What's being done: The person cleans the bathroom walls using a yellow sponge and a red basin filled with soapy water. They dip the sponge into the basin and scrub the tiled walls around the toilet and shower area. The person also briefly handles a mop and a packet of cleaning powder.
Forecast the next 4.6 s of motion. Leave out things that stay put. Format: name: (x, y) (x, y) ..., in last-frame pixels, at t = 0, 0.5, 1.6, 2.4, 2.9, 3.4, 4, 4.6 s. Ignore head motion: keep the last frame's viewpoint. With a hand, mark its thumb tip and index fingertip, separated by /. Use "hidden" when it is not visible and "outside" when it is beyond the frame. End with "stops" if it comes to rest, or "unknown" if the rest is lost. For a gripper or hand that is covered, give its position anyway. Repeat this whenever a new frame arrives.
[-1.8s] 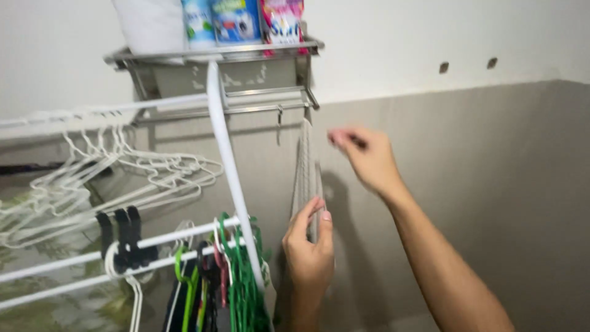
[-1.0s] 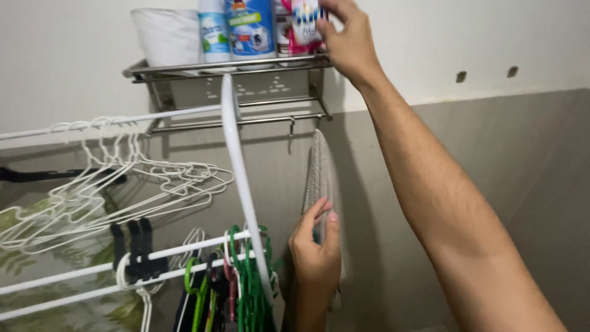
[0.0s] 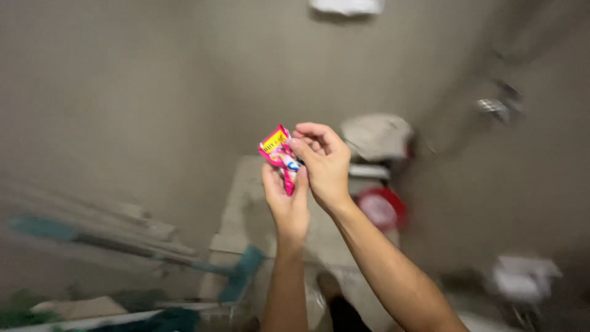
pink Surf detergent packet: (282, 157) (483, 218) outside outside outside outside outside outside
left hand: (300, 169)/(286, 154) (479, 236)/(471, 215) outside outside outside outside outside outside
right hand: (297, 143)/(301, 131) (493, 232)/(516, 215) outside outside outside outside outside outside

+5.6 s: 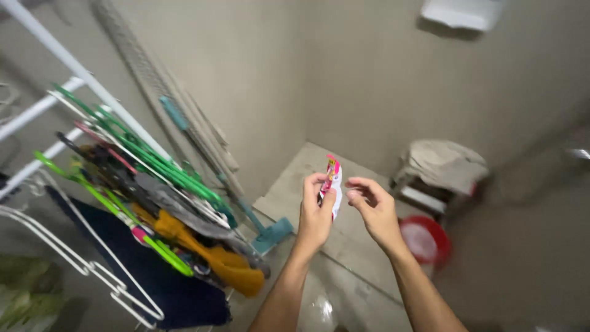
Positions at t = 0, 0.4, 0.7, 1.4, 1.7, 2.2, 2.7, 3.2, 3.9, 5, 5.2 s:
pink Surf detergent packet: (332, 186) (279, 93) (241, 63) outside outside outside outside hidden hidden hidden hidden
left hand: (333, 190)/(329, 179) (279, 106)/(275, 99) (246, 71)/(234, 63) outside outside outside outside (254, 77)/(246, 61) (440, 137)/(444, 115) outside outside
right hand: (354, 193)/(351, 183) (292, 119)/(286, 107) (253, 76)/(248, 70) outside outside outside outside (262, 45)/(261, 50) (483, 136)/(475, 133) outside outside

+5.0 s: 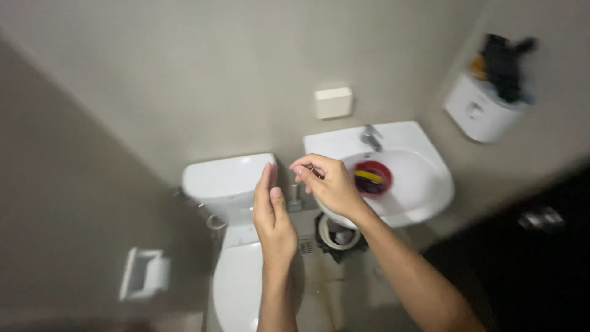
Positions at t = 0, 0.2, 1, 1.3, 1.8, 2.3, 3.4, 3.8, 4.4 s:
red plastic water dipper: (372, 179) (372, 179) (374, 136) (370, 148) (368, 151) (364, 152) (367, 151) (370, 149) (349, 146)
yellow and black scrub brush: (369, 179) (367, 171) (364, 157) (363, 163) (359, 164) (357, 161) (360, 168) (362, 161) (343, 157)
left hand: (274, 186)/(267, 166) (308, 170)/(306, 153) (359, 174)/(353, 163) (360, 180)/(347, 167) (359, 179)/(352, 180) (357, 180)/(353, 183) (359, 175)/(355, 178) (362, 175)/(362, 181) (341, 177)/(342, 188)
right hand: (298, 169)/(292, 168) (333, 157)/(328, 156) (358, 171)/(364, 167) (364, 165)/(368, 161) (363, 174)/(361, 167) (361, 170)/(358, 164) (364, 172)/(361, 168) (369, 171)/(365, 162) (348, 167)/(340, 161)

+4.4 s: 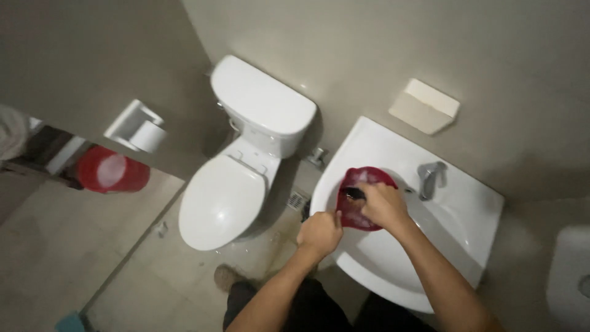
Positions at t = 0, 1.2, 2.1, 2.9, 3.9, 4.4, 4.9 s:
red plastic water dipper: (366, 197) (126, 178) outside (104, 61) (107, 64) (118, 67) (141, 96)
yellow and black scrub brush: (356, 194) (136, 177) outside outside hidden (205, 59) outside
left hand: (337, 213)/(332, 222) (94, 210)/(109, 216) outside/(75, 3) (66, 88)/(76, 104) (68, 88)/(80, 102) (74, 89)/(87, 109) (97, 109)/(102, 128)
right hand: (355, 206)/(353, 191) (160, 189)/(148, 167) outside outside unknown

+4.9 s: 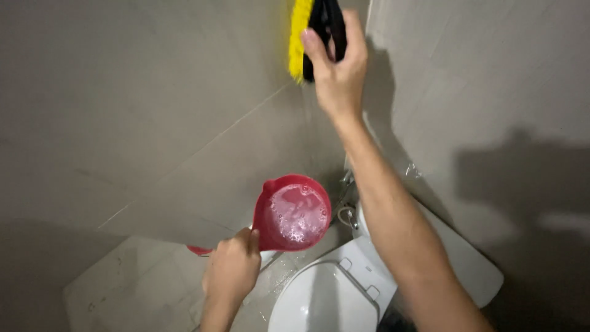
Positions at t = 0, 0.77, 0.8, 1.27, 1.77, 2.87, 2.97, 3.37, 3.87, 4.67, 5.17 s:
red plastic water dipper: (293, 213) (297, 207) (296, 206) (300, 219) hidden (303, 232) (308, 234) (313, 252) (323, 306) outside (354, 331)
yellow and black scrub brush: (315, 35) (338, 99) (336, 80) (335, 127) (345, 106) (300, 17) outside (330, 155) (314, 303) outside (356, 304)
left hand: (255, 232)/(253, 246) (259, 229)/(259, 241) (260, 227)/(259, 241) (263, 246)/(263, 256) unknown
right hand: (310, 36)/(326, 29) (337, 96)/(343, 90) (334, 80)/(340, 76) (336, 121)/(341, 122) (344, 101)/(348, 99) (298, 34)/(312, 29) (301, 15)/(315, 9) (327, 158)/(336, 146) (329, 306)/(309, 282) outside/(324, 316) outside

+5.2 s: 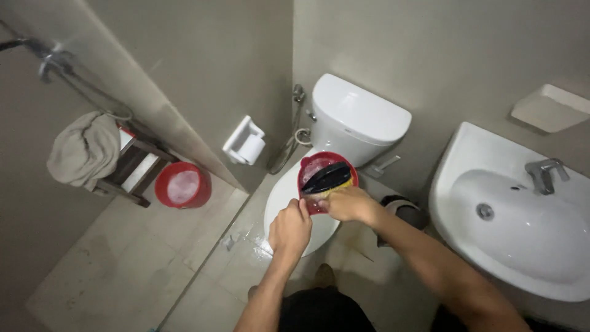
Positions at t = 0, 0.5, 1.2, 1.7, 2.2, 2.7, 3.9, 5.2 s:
red plastic water dipper: (327, 182) (327, 182) (317, 186) (265, 189) (240, 174) (263, 146) (268, 113) (270, 103)
yellow and black scrub brush: (328, 180) (329, 181) (322, 183) (277, 185) (242, 181) (258, 145) outside outside
left hand: (303, 201)/(300, 210) (304, 202)/(302, 212) (292, 204)/(290, 214) (241, 210)/(242, 220) (213, 196)/(216, 203) (229, 160)/(230, 171) (235, 124)/(234, 137) (232, 116)/(233, 130)
right hand: (321, 204)/(329, 206) (325, 202)/(334, 204) (312, 207)/(310, 207) (259, 210)/(261, 208) (250, 184)/(241, 175) (263, 155)/(256, 135) outside outside

